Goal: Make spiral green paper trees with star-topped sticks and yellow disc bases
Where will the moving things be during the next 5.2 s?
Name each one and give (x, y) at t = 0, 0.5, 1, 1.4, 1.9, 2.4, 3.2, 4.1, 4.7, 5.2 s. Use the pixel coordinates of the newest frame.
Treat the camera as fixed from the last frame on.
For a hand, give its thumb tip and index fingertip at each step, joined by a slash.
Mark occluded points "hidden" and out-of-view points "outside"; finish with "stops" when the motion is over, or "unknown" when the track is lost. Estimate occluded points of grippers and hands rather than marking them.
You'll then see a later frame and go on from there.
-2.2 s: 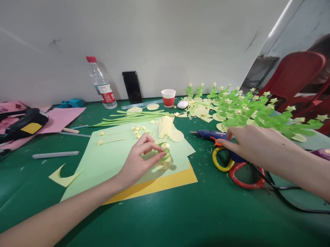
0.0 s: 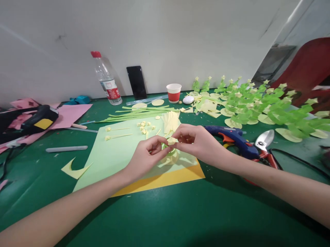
spiral green paper tree with star and disc base: (171, 150) (171, 149) (169, 149) (168, 149) (169, 149) (170, 149) (170, 147) (173, 143) stops
left hand: (171, 146)/(168, 150) (168, 146)/(167, 145) (159, 142)/(163, 141) (158, 141)/(164, 138) (159, 140)/(164, 138) (160, 140)/(164, 139) (159, 139)/(163, 140) (161, 140)/(166, 141) stops
right hand: (172, 145)/(173, 147) (172, 144)/(172, 146) (174, 147)/(168, 139) (176, 144)/(171, 135) (170, 143)/(168, 141) (170, 143)/(170, 145) (172, 141)/(172, 144) (175, 140)/(175, 141) (175, 140)/(176, 141) (175, 140)/(177, 140)

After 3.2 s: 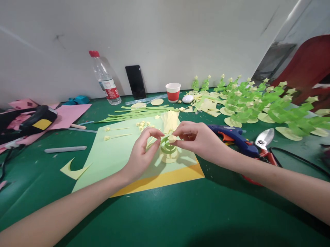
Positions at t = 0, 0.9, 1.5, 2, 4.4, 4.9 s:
spiral green paper tree with star and disc base: (169, 147) (172, 142) (172, 142) (173, 141) (211, 83) (212, 83)
right hand: (171, 141)/(171, 143) (174, 139)/(174, 140) (174, 139)/(175, 140) (174, 139)/(177, 140) (210, 72)/(214, 73) unknown

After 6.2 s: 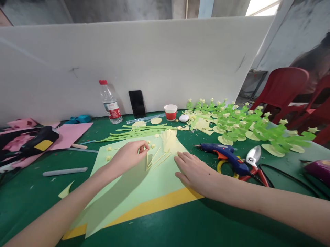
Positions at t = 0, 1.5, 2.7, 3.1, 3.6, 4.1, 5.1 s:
long green paper strip: hidden (149, 129) (145, 116) (195, 168) (199, 214) (220, 204) (232, 201)
yellow star-topped stick: (109, 158) (128, 157) (159, 193) (159, 193) (159, 193) (159, 193) hidden
left hand: (148, 149)/(148, 154) (129, 158)/(127, 161) (150, 149)/(151, 152) (148, 129)/(156, 133) (177, 165)/(191, 163) (170, 165)/(174, 166) (182, 178)/(184, 183)
right hand: (177, 171)/(176, 164) (153, 129)/(155, 125) (152, 117)/(157, 122) (189, 174)/(198, 187) (167, 178)/(165, 185) (178, 173)/(178, 176) (179, 192)/(177, 185)

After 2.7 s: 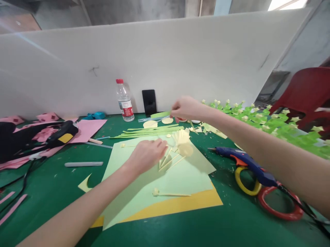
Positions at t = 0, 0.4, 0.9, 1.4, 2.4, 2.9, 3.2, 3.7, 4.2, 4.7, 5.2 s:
long green paper strip: (163, 115) (220, 172) (229, 223) (252, 215) (269, 214) (274, 211) (273, 212) (273, 215) (275, 221) (272, 225) (279, 217)
left hand: (166, 148)/(166, 151) (169, 128)/(175, 132) (202, 168)/(215, 166) (192, 166)/(197, 169) (206, 181)/(208, 188) (204, 181)/(211, 187) (203, 180)/(210, 187) (210, 188)/(212, 193) (215, 199)/(202, 207) (216, 187)/(195, 198) (207, 178)/(214, 188)
right hand: (169, 116)/(174, 122) (215, 179)/(223, 194) (192, 180)/(186, 187) (200, 176)/(198, 179) (204, 196)/(201, 189) (209, 199)/(205, 194) (211, 200)/(207, 195) (215, 206)/(208, 200) (207, 208)/(204, 205) (202, 207)/(202, 199) (203, 183)/(205, 190)

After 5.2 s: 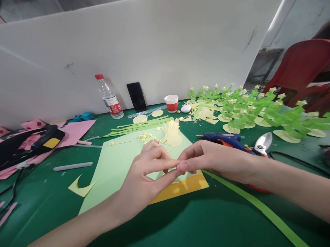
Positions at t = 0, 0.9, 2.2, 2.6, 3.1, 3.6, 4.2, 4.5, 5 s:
long green paper strip: (242, 194) (234, 201) (227, 201) (232, 198) (225, 205) (226, 198) (217, 201) (219, 200) (231, 195)
left hand: (180, 166)/(187, 175) (183, 168)/(168, 182) (177, 167)/(185, 171) (178, 170)/(192, 177) (183, 174)/(170, 186) (175, 165)/(179, 167) (176, 163)/(183, 170) (178, 166)/(170, 176) (181, 168)/(192, 175)
right hand: (174, 171)/(179, 177) (172, 184)/(174, 182) (173, 176)/(175, 176) (174, 176)/(175, 180) (170, 190)/(174, 186) (173, 171)/(173, 176) (173, 174)/(171, 174) (173, 184)/(171, 178) (173, 172)/(176, 179)

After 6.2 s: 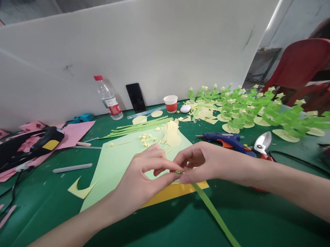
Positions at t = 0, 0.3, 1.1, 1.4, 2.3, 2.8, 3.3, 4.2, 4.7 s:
long green paper strip: (207, 202) (205, 199) (208, 199) (209, 200) (212, 198) (213, 200) (217, 195) (212, 202) (210, 196)
left hand: (180, 170)/(186, 177) (178, 171)/(168, 182) (183, 172)/(170, 183) (184, 171)/(174, 182) (186, 171)/(180, 179) (183, 178)/(173, 187) (185, 181)/(192, 191) (184, 184)/(191, 197) (187, 182)/(168, 193)
right hand: (176, 187)/(174, 183) (173, 191)/(172, 183) (171, 183)/(174, 184) (168, 177)/(173, 182) (171, 179)/(175, 182) (178, 200)/(176, 191) (177, 184)/(182, 189) (180, 191)/(182, 192) (172, 193)/(176, 193)

